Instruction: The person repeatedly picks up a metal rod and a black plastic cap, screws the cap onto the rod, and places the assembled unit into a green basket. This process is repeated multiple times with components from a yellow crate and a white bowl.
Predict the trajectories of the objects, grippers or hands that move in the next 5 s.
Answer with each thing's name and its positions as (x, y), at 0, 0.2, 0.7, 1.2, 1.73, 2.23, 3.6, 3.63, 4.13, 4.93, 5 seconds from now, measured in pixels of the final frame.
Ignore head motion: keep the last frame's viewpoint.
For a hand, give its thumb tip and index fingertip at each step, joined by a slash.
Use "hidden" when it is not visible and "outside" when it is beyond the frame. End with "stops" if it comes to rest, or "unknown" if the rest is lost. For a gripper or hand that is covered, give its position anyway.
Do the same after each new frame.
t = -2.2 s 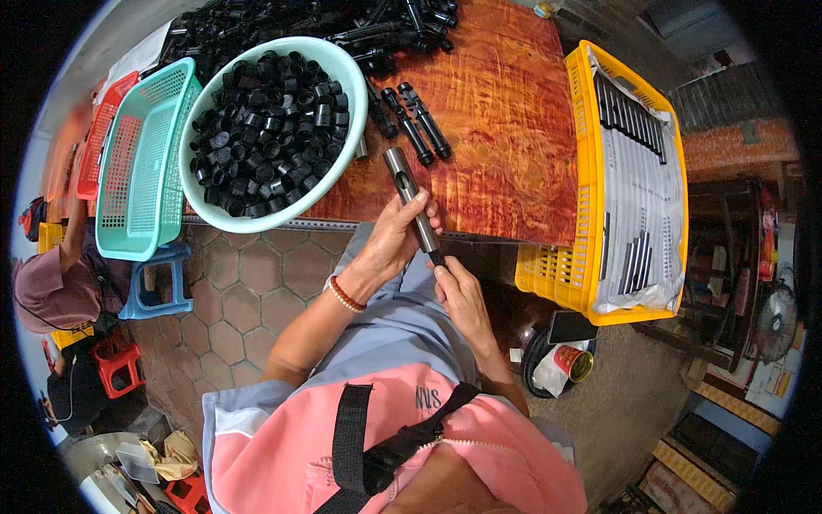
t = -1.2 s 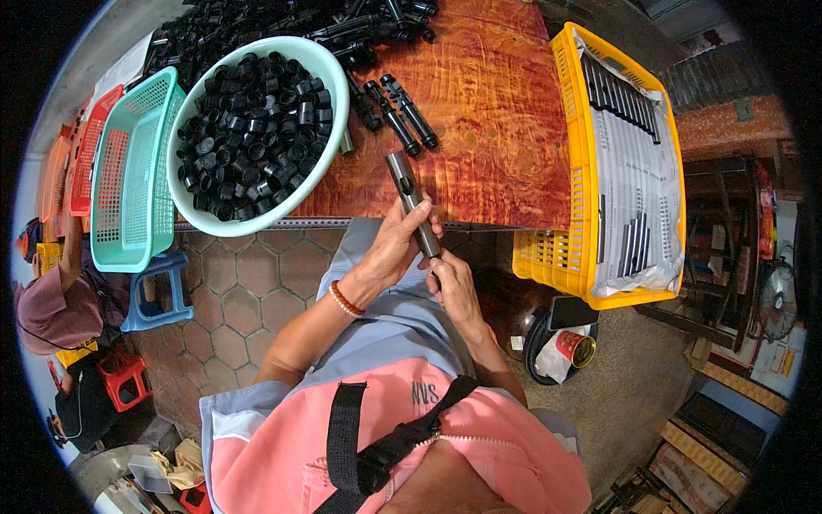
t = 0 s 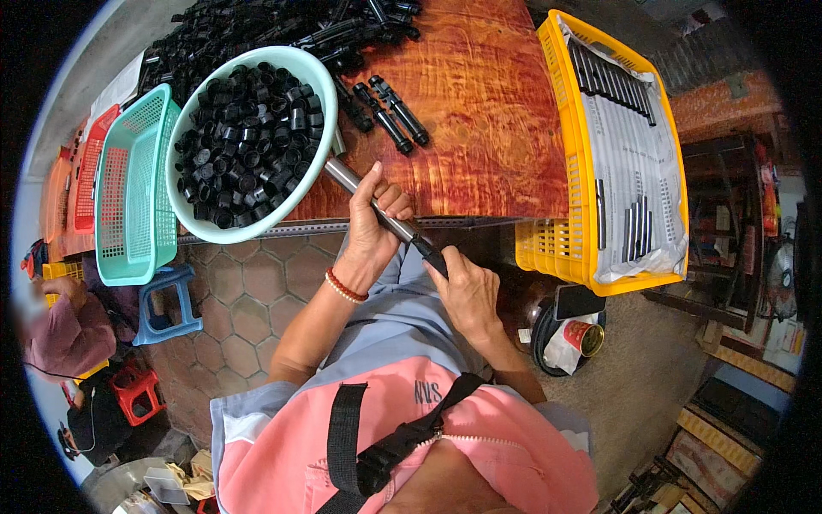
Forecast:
gray metal tube: (370, 200) (380, 207) (373, 209) (371, 193) (399, 201) (442, 217) (392, 205) (393, 205) (396, 211) (404, 175) (401, 176)
black plastic insert rod: (434, 257) (436, 256) (435, 258) (445, 246) (467, 266) hidden (440, 253) (440, 253) (440, 260) hidden hidden
left hand: (376, 164)/(371, 197) (389, 175)/(379, 205) (380, 174)/(368, 206) (386, 159)/(371, 193) (409, 161)/(393, 195) (460, 186)/(443, 215) (404, 177)/(392, 206) (404, 177)/(392, 206) (405, 183)/(393, 210) (429, 161)/(406, 178) (428, 162)/(405, 178)
right hand: (428, 267)/(448, 263) (428, 258)/(447, 256) (425, 264)/(444, 230) (518, 286)/(518, 210) (521, 275)/(515, 196) (503, 264)/(508, 185) (429, 259)/(448, 262) (428, 260)/(447, 263) (423, 263)/(442, 263) (438, 233)/(446, 229) (439, 227)/(446, 224)

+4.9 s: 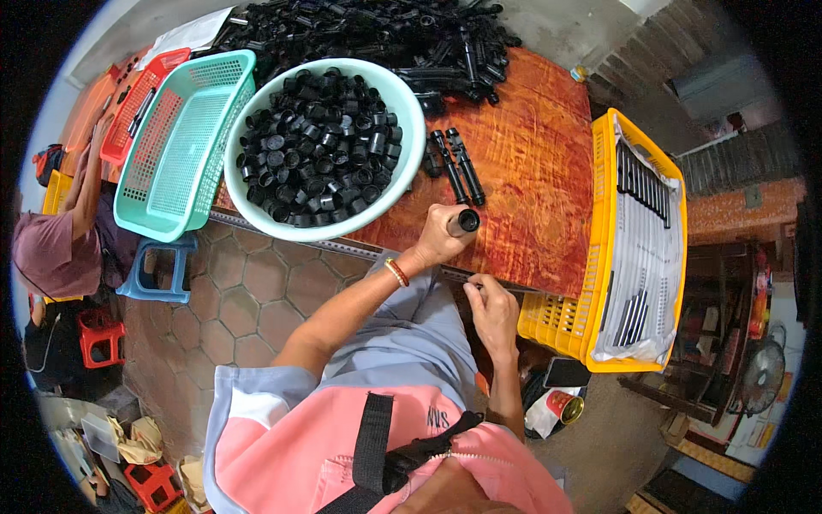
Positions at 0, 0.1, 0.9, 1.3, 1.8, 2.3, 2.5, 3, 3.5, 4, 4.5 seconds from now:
gray metal tube: (456, 227) (453, 227) (474, 222) (467, 224) (458, 226) (459, 228) (460, 228) (457, 229) (464, 242) hidden hidden
black plastic cap: hidden hidden (370, 175) (389, 184) (470, 218) (473, 221) (470, 219) (463, 223) hidden hidden hidden
left hand: (481, 222)/(456, 230) (480, 222)/(456, 230) (482, 223)/(470, 222) (486, 224)/(474, 224) (480, 228)/(474, 222) (480, 229)/(472, 225) (481, 229)/(477, 222) (485, 231)/(473, 223) (489, 244)/(481, 233) (483, 255)/(478, 245) (471, 254)/(465, 244)
right hand: (469, 286)/(476, 284) (474, 281)/(480, 280) (378, 185)/(371, 165) (390, 194)/(388, 169) (472, 230)/(481, 217) (470, 234)/(480, 205) (467, 234)/(474, 201) (474, 234)/(458, 203) (439, 227)/(433, 195) (407, 230)/(431, 220) (407, 227)/(427, 213)

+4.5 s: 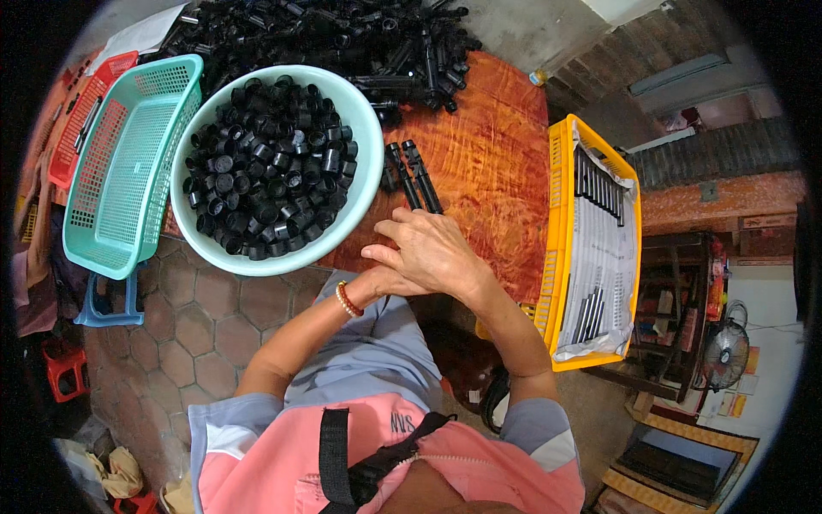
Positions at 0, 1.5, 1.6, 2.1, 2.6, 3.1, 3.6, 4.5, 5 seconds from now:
gray metal tube: hidden (419, 257) (421, 255) (426, 261) (203, 167) (150, 145) hidden hidden hidden
black plastic cap: hidden hidden (462, 249) (477, 250) (192, 97) hidden hidden hidden hidden
left hand: (433, 273)/(427, 261) (440, 260)/(432, 255) (429, 255)/(417, 254) (426, 269)/(415, 259) (212, 196)/(220, 179) (149, 149)/(144, 159) (192, 124)/(196, 119) (132, 120)/(119, 99) (347, 286)/(354, 270)
right hand: (371, 253)/(390, 235) (437, 198)/(416, 189) (512, 194)/(474, 182) (483, 239)/(478, 237) (484, 241)/(479, 237) (481, 245)/(479, 243) (467, 241)/(469, 241) (475, 241)/(475, 243) (433, 212)/(443, 194)

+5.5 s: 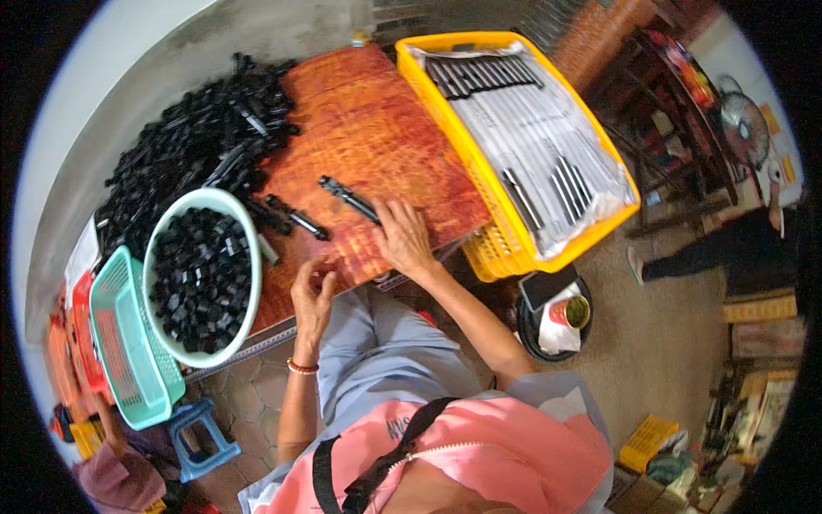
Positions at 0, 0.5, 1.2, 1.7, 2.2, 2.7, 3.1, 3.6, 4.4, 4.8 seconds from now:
gray metal tube: (523, 198) (523, 198) (465, 214) (310, 309) (323, 308) (324, 299) (313, 284) (320, 273) (340, 280) (341, 284)
black plastic insert rod: (352, 200) (354, 200) (354, 200) (347, 195) (366, 216) (379, 265) (407, 325) (388, 314) (399, 332) (405, 340)
left hand: (332, 273)/(329, 259) (329, 264)/(329, 260) (349, 270)/(349, 255) (317, 291)/(322, 304) (333, 293)/(334, 301) (332, 279)/(334, 290) (286, 264)/(317, 273) (288, 256)/(321, 263) (335, 259)/(345, 276) (341, 261)/(347, 278)
right hand: (379, 228)/(379, 200) (529, 201)/(536, 186) (471, 238)/(468, 245) (346, 219)/(359, 205) (367, 230)/(366, 221) (376, 262)/(364, 271) (395, 314)/(386, 319) (385, 320)/(383, 325) (382, 320)/(377, 327) (383, 323)/(378, 335)

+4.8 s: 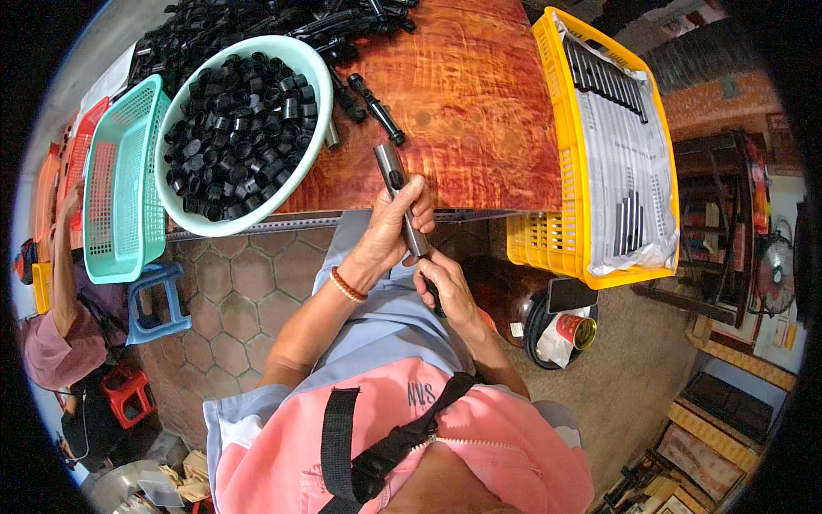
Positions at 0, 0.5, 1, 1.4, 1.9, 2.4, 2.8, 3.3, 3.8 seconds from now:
gray metal tube: (401, 200) (400, 202) (400, 206) (379, 175) (372, 181) (371, 181) (391, 175) (392, 171) (402, 187)
black plastic insert rod: (432, 287) (426, 276) (431, 262) (435, 250) (433, 248) (436, 244) (468, 250) (453, 230) (449, 237)
left hand: (416, 177)/(412, 197) (419, 181)/(411, 201) (417, 186)/(414, 200) (360, 157)/(394, 174) (387, 148)/(381, 183) (385, 147)/(376, 180) (411, 139)/(396, 175) (417, 144)/(403, 177) (418, 156)/(404, 184)
right hand: (422, 260)/(409, 270) (424, 259)/(413, 272) (423, 262)/(417, 274) (418, 258)/(427, 240) (426, 254)/(446, 255) (426, 253)/(446, 235) (523, 249)/(508, 180) (526, 237)/(506, 174) (494, 222)/(475, 213)

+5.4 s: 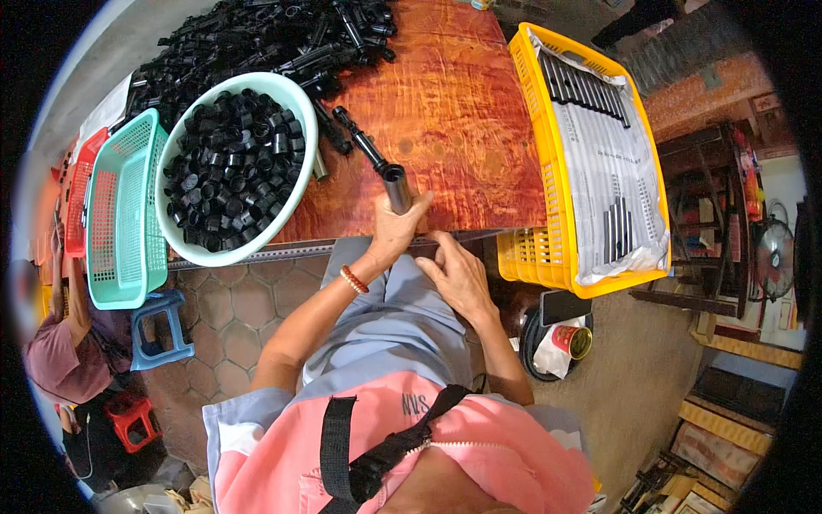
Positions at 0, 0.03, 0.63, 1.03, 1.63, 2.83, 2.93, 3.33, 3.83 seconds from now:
gray metal tube: (399, 199) (402, 197) (429, 179) (439, 177) (428, 179) stops
black plastic cap: hidden hidden hidden (257, 204) (247, 198) (428, 167) stops
left hand: (427, 192)/(412, 210) (429, 191)/(414, 207) (446, 176)/(436, 175) (452, 178)/(437, 173) (446, 175)/(436, 174) (450, 179)/(440, 166) (450, 179)/(441, 165) (454, 182)/(443, 161) (449, 178)/(438, 167)
right hand: (422, 260)/(434, 240) (426, 259)/(437, 235) (403, 257)/(403, 248) (266, 210)/(253, 196) (244, 206)/(241, 195) (433, 177)/(423, 159) (430, 178)/(420, 160) (432, 181)/(419, 153) (437, 181)/(420, 160)

